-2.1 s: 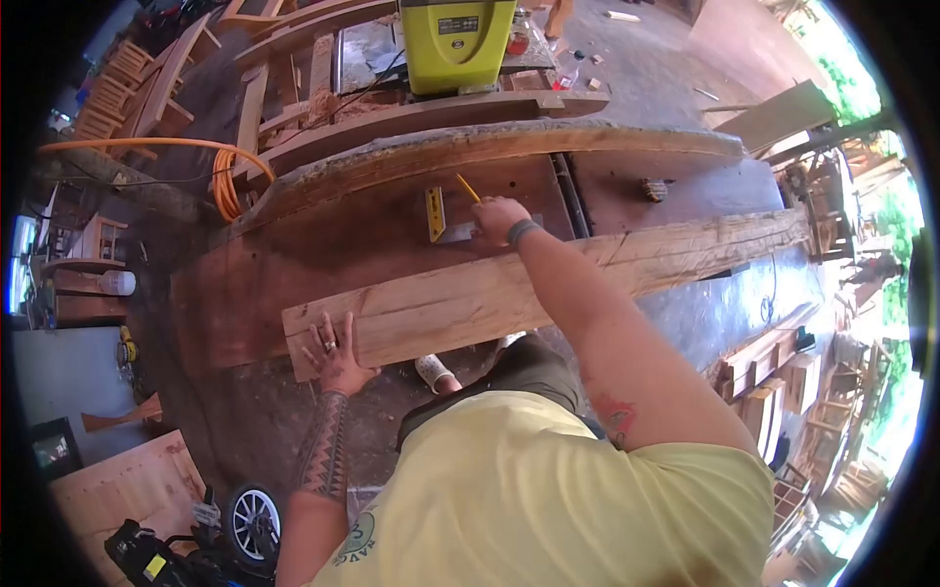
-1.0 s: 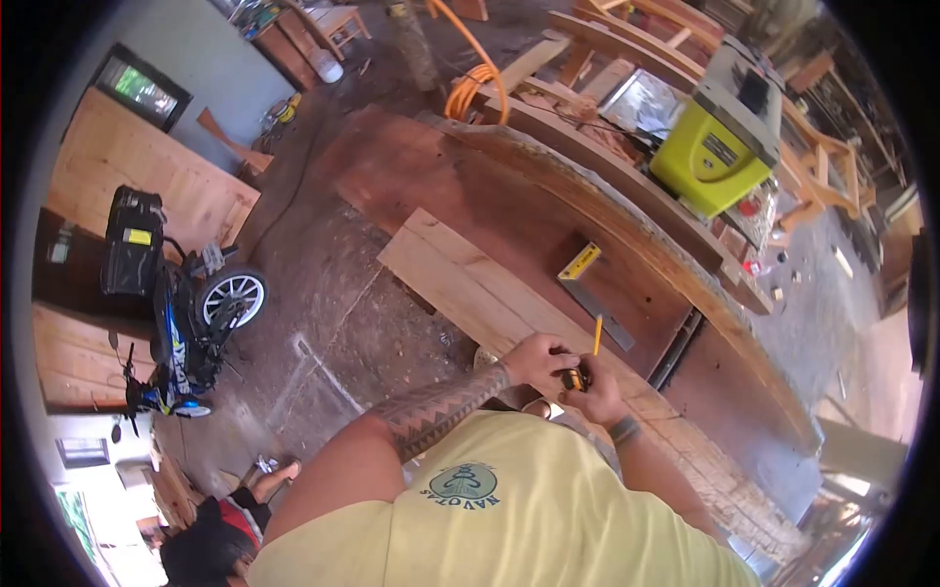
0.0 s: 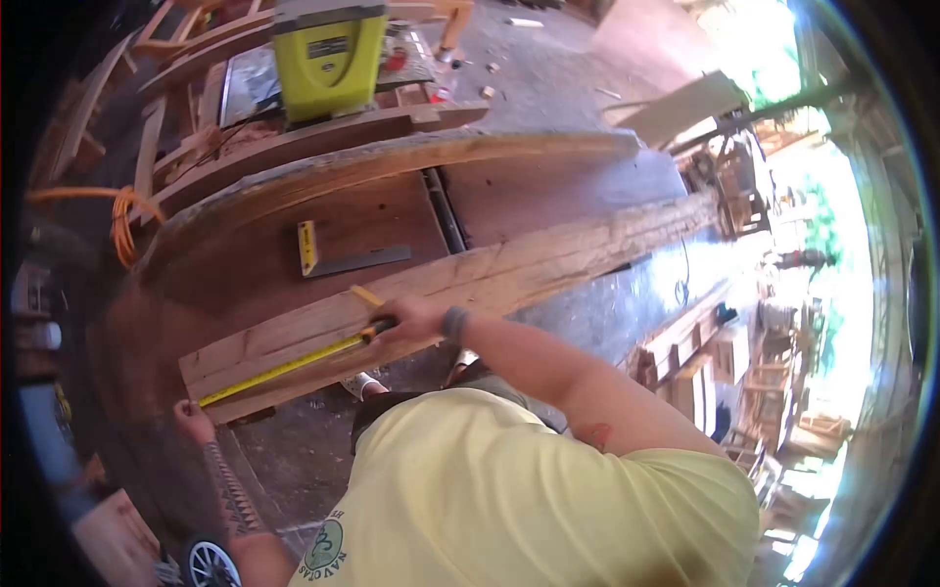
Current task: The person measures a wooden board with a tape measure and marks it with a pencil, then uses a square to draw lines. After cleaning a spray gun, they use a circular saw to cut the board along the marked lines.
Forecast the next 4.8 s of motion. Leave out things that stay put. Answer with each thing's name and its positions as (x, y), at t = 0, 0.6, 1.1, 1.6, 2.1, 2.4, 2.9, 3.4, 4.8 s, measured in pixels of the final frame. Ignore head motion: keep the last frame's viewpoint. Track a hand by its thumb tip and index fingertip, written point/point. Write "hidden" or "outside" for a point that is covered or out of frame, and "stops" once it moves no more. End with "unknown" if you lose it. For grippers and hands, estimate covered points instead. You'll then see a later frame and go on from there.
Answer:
yellow pencil: (369, 296) (638, 216) (663, 218) (656, 214) (658, 213) (671, 205) (643, 240) (645, 241) (655, 229)
orange and black tape measure: (379, 327) (651, 240) (671, 229) (671, 231) (660, 234) (659, 231) (661, 233) (661, 234) (681, 239)
left hand: (192, 398)/(185, 396) (415, 315)/(383, 302) (531, 269)/(523, 238) (565, 264)/(558, 236) (650, 269)/(651, 238) (653, 277)/(646, 245) (652, 278)/(641, 255) (653, 280)/(640, 254) (589, 274)/(587, 259)
right hand: (377, 346)/(374, 326) (636, 238)/(630, 234) (663, 236)/(656, 232) (659, 239)/(653, 234) (664, 239)/(658, 230) (671, 227)/(662, 213) (647, 233)/(637, 244) (644, 243)/(637, 241) (656, 246)/(654, 235)

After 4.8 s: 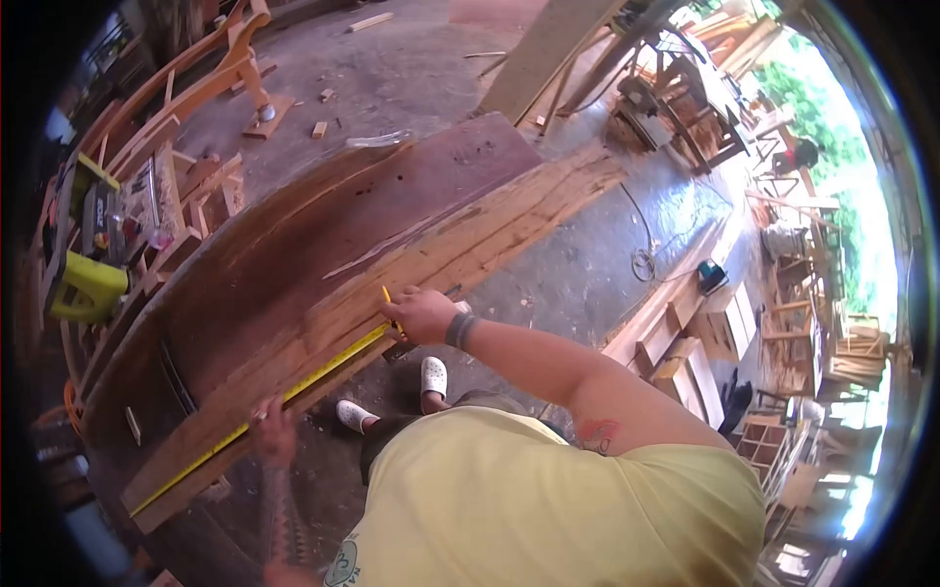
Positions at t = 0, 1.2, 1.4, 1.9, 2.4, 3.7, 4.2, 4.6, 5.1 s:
yellow pencil: (389, 302) (286, 310) (237, 335) (325, 252) (350, 225) hidden hidden (363, 408) (368, 389)
orange and black tape measure: (398, 329) (284, 329) (252, 349) (329, 251) (349, 244) (359, 255) stops
try square with yellow handle: (138, 423) (138, 423) (138, 423) (138, 423) (151, 433) (240, 387) (296, 363) (298, 341) (316, 338)
left hand: (285, 415)/(277, 398) (224, 432)/(214, 425) (255, 378)/(249, 363) (140, 406)/(135, 401) (153, 431)/(145, 436) (240, 367)/(245, 378) (261, 334)/(272, 339) (261, 317)/(254, 312) (284, 316)/(280, 313)
right hand: (392, 335)/(392, 313) (297, 338)/(286, 317) (251, 362)/(236, 343) (324, 268)/(322, 242) (338, 259)/(346, 232) (374, 433)/(391, 416) (337, 423)/(344, 427) (343, 385)/(343, 401) (357, 377)/(358, 395)

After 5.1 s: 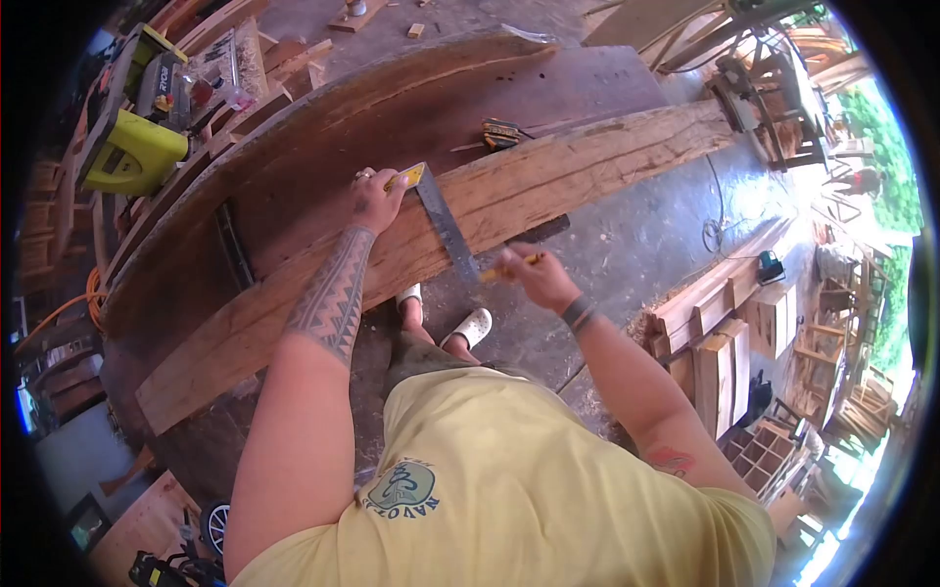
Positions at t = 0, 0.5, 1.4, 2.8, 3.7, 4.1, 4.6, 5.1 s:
yellow pencil: (510, 267) (467, 189) (451, 189) (485, 187) (447, 192) (444, 197) (551, 333) (531, 322)
try square with yellow handle: (436, 210) (433, 214) (433, 215) (438, 238) (437, 234) (436, 229) (430, 236) (428, 204)
left hand: (405, 179)/(397, 178) (397, 188)/(390, 178) (396, 187)/(390, 173) (437, 297)/(447, 264) (431, 299)/(448, 255) (430, 299)/(448, 255) (409, 298)/(418, 262) (390, 186)/(391, 173)
right hand: (503, 251)/(493, 274) (460, 189)/(459, 179) (448, 198)/(450, 185) (511, 186)/(497, 188) (449, 208)/(448, 185) (452, 214)/(449, 198) (554, 341)/(550, 333) (535, 332)/(529, 321)

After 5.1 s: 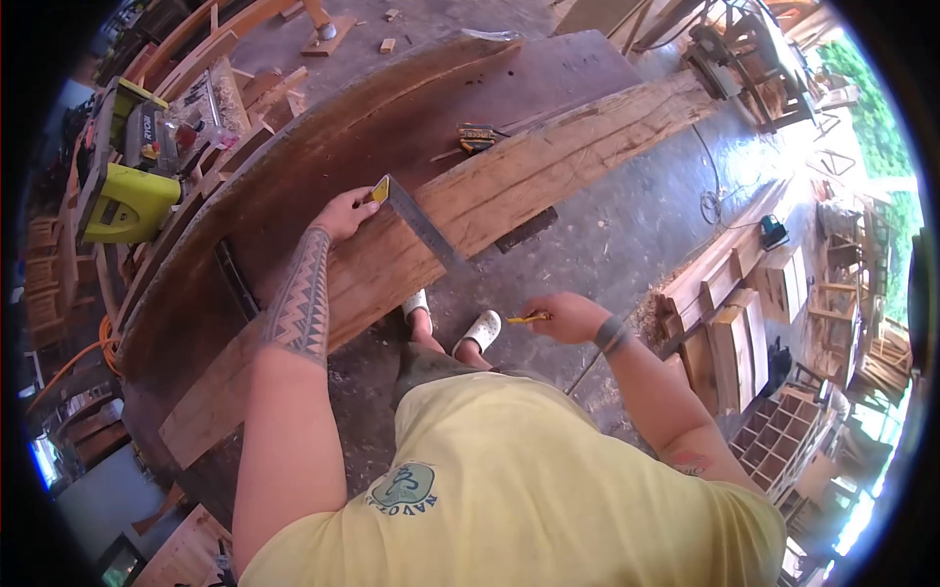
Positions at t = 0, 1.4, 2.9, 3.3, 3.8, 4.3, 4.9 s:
yellow pencil: (527, 318) (417, 196) (565, 398) (542, 365) (505, 314) (461, 255) (447, 238)
orange and black tape measure: (476, 138) (476, 138) (476, 138) (485, 141) (341, 188) (316, 214) (302, 209)
try square with yellow handle: (413, 216) (412, 224) (347, 172) (339, 170) (364, 170) (310, 183) (296, 186)
left hand: (375, 203)/(375, 191) (388, 210)/(379, 191) (318, 186)/(305, 172) (480, 153)/(504, 128) (355, 206)/(332, 178) (314, 242)/(313, 206) (308, 242)/(305, 213)
right hand: (532, 327)/(525, 317) (421, 203)/(421, 194) (571, 386)/(574, 386) (638, 383)/(638, 393) (629, 329)/(632, 346) (438, 214)/(445, 241) (407, 202)/(418, 227)

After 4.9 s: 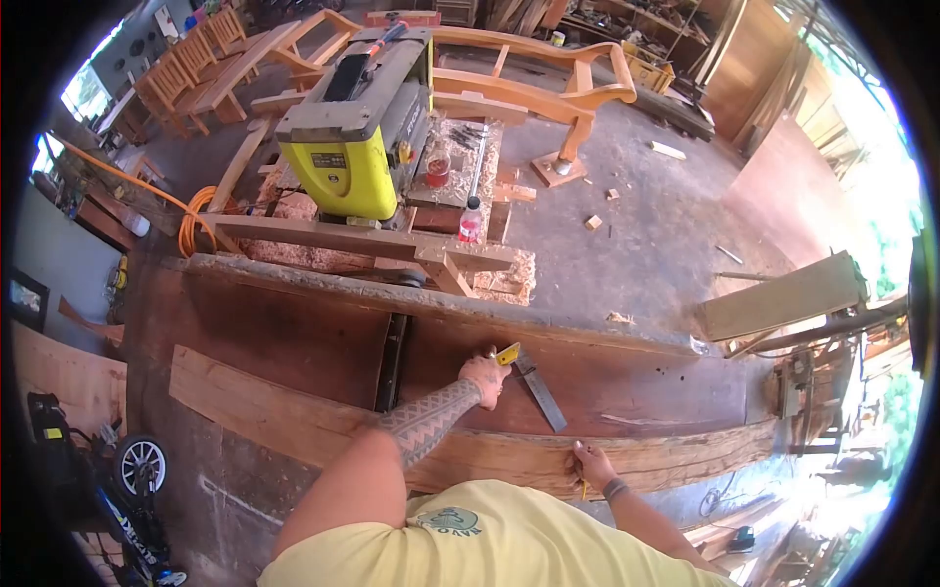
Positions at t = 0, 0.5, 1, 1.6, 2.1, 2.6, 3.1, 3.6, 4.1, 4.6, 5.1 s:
yellow pencil: (583, 486) (585, 488) (582, 485) (578, 484) (577, 486) (579, 486) (578, 485) (606, 392) hidden hidden hidden
orange and black tape measure: (496, 370) (470, 388) (314, 280) (303, 139) (323, 144) (336, 112) hidden hidden hidden hidden hidden
try square with yellow handle: (532, 379) (514, 388) (322, 205) (274, 104) (295, 87) (295, 87) (295, 87) hidden hidden hidden hidden
left hand: (487, 405)/(498, 378) (472, 412)/(472, 377) (315, 260)/(301, 246) (302, 117)/(289, 119) (326, 118)/(321, 124) (345, 114)/(331, 93) (333, 113)/(321, 83) (365, 319)/(370, 300) (451, 459)/(459, 446) (574, 581)/(581, 574) (650, 557)/(647, 551)
right hand: (576, 442)/(569, 462) (578, 438)/(569, 463) (578, 436)/(569, 455) (586, 434)/(573, 458) (585, 434)/(572, 461) (584, 436)/(572, 460) (585, 436)/(572, 457) (664, 434)/(626, 427) unknown

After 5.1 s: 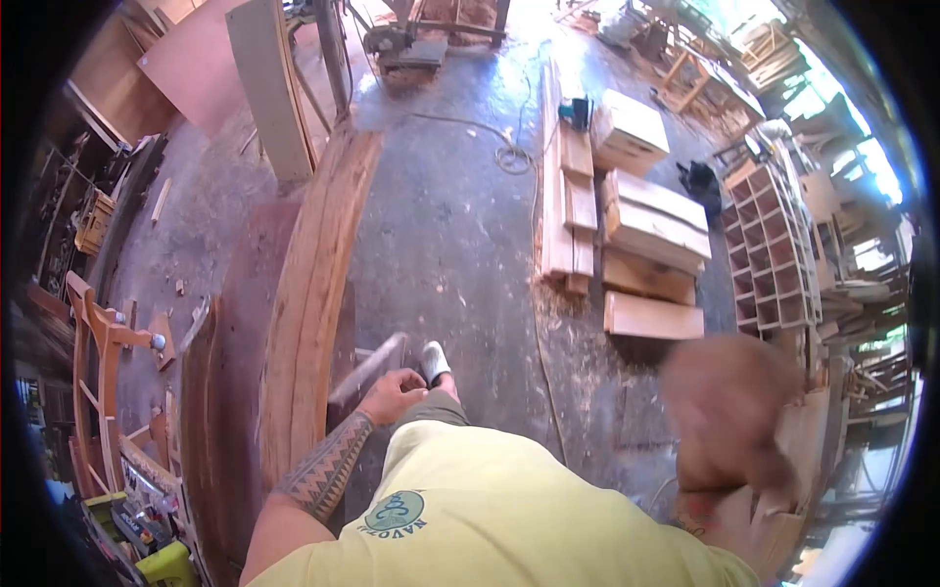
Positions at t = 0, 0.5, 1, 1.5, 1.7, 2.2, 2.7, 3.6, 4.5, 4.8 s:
teal circular saw: (576, 113) (576, 113) (576, 113) (576, 113) (576, 113) (574, 111) (571, 132) (573, 100) outside (567, 13)
left hand: (425, 393)/(422, 389) (466, 194)/(461, 196) (444, 142)/(432, 150) (457, 59)/(450, 64) (460, 63)/(454, 67) (507, 58)/(505, 62) (503, 58)/(503, 62) (453, 69)/(448, 73) (530, 73)/(532, 77) (461, 88)/(460, 95)
right hand: (729, 386)/(701, 409) (596, 338)/(607, 351) (569, 106)/(571, 113) (564, 98)/(568, 106) (556, 84)/(559, 91) (565, 93)/(567, 98) (568, 111)/(570, 117) (558, 84)/(565, 90) outside (570, 3)/(573, 6)

